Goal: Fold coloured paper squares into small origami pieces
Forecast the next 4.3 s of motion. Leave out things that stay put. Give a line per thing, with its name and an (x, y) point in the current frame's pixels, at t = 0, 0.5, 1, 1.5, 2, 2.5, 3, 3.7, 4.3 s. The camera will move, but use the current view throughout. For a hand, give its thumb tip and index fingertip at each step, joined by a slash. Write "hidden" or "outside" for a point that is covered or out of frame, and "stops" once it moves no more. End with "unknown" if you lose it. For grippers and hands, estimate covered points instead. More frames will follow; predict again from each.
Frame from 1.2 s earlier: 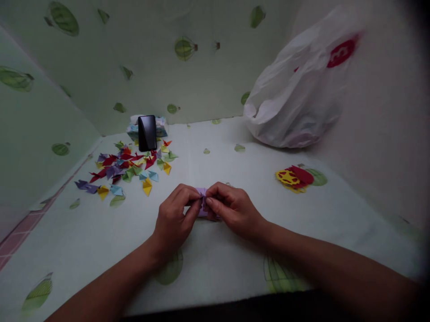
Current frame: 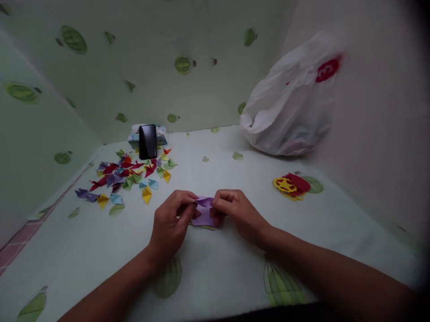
folded purple origami paper: (204, 202) (206, 211) (206, 218) (204, 219) (205, 220) (207, 224) (209, 225) (202, 211) (203, 213)
left hand: (194, 204)/(195, 206) (199, 203)/(196, 201) (203, 206)/(201, 205) (204, 208)/(201, 211) (205, 209)/(202, 213) (208, 214)/(202, 216) (210, 217)/(207, 209) (199, 206)/(197, 203) (203, 206)/(199, 200)
right hand: (211, 206)/(217, 214) (207, 208)/(213, 211) (203, 205)/(208, 211) (201, 209)/(207, 212) (202, 209)/(209, 213) (203, 210)/(210, 220) (206, 210)/(213, 221) (203, 202)/(205, 208) (201, 206)/(205, 207)

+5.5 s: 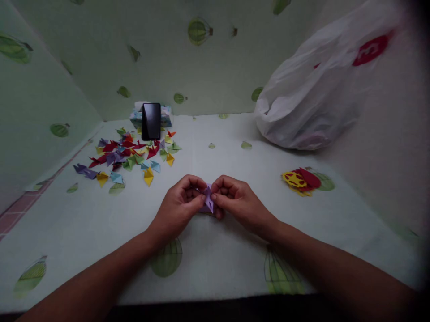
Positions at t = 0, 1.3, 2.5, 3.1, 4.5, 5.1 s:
folded purple origami paper: (209, 199) (209, 197) (209, 199) (202, 192) (207, 198) (207, 199)
left hand: (209, 195)/(206, 189) (208, 193)/(204, 189) (210, 195)/(208, 196) (199, 188)/(195, 191) (206, 190)/(207, 193) (207, 191)/(207, 194)

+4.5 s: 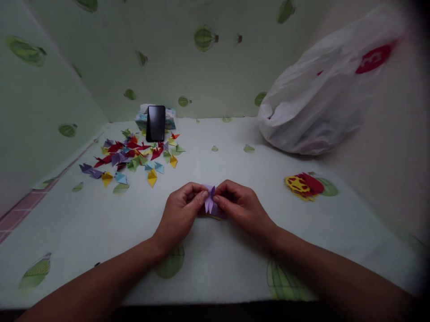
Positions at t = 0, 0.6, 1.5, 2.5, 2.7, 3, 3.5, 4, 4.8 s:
left hand: (210, 192)/(210, 195) (210, 194)/(210, 196) (211, 194)/(213, 197) (213, 196)/(214, 196) (213, 197)/(214, 197) (213, 196)/(213, 198) (214, 200)/(213, 204) (213, 197)/(214, 202) (216, 201)/(214, 209)

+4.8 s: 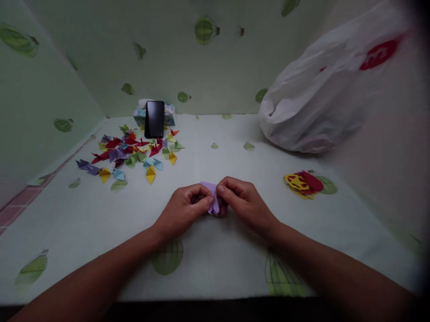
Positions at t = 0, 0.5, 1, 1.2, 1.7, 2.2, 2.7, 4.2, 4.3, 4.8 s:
folded purple origami paper: (215, 201) (213, 200) (214, 201) (214, 206) (210, 197) (211, 199) (211, 199) (211, 189) stops
left hand: (215, 198)/(213, 206) (214, 192)/(213, 201) (214, 194)/(214, 202) (214, 198)/(215, 204) (209, 191)/(207, 193) (212, 194)/(209, 190) (212, 195)/(208, 190) (216, 196)/(207, 182) (212, 193)/(206, 182) (209, 194)/(205, 181)
right hand: (216, 188)/(219, 202) (213, 194)/(219, 199) (213, 194)/(219, 200) (214, 194)/(219, 202) (212, 193)/(215, 193) (213, 195)/(216, 197) (212, 195)/(214, 194) (217, 187)/(222, 190) (213, 190)/(219, 192) (212, 195)/(215, 186)

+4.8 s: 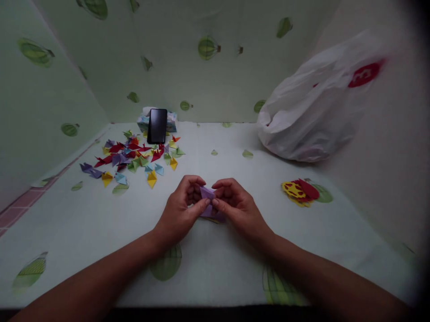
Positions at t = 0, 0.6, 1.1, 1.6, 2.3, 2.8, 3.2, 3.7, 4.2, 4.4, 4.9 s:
left hand: (208, 199)/(204, 186) (208, 206)/(212, 188) (213, 199)/(209, 197) (210, 195)/(205, 190) (216, 200)/(214, 196) (214, 195)/(214, 199) (213, 196)/(211, 198) (209, 193)/(209, 201) (208, 192)/(208, 202) (211, 195)/(210, 205) (215, 202)/(211, 206)
right hand: (211, 200)/(214, 192) (213, 202)/(213, 204) (213, 200)/(216, 199) (215, 199)/(213, 196) (216, 196)/(215, 186) (218, 193)/(223, 197) (219, 189)/(218, 196) (212, 199)/(215, 197) (212, 198)/(213, 198) (212, 198)/(215, 199) (213, 196)/(217, 199)

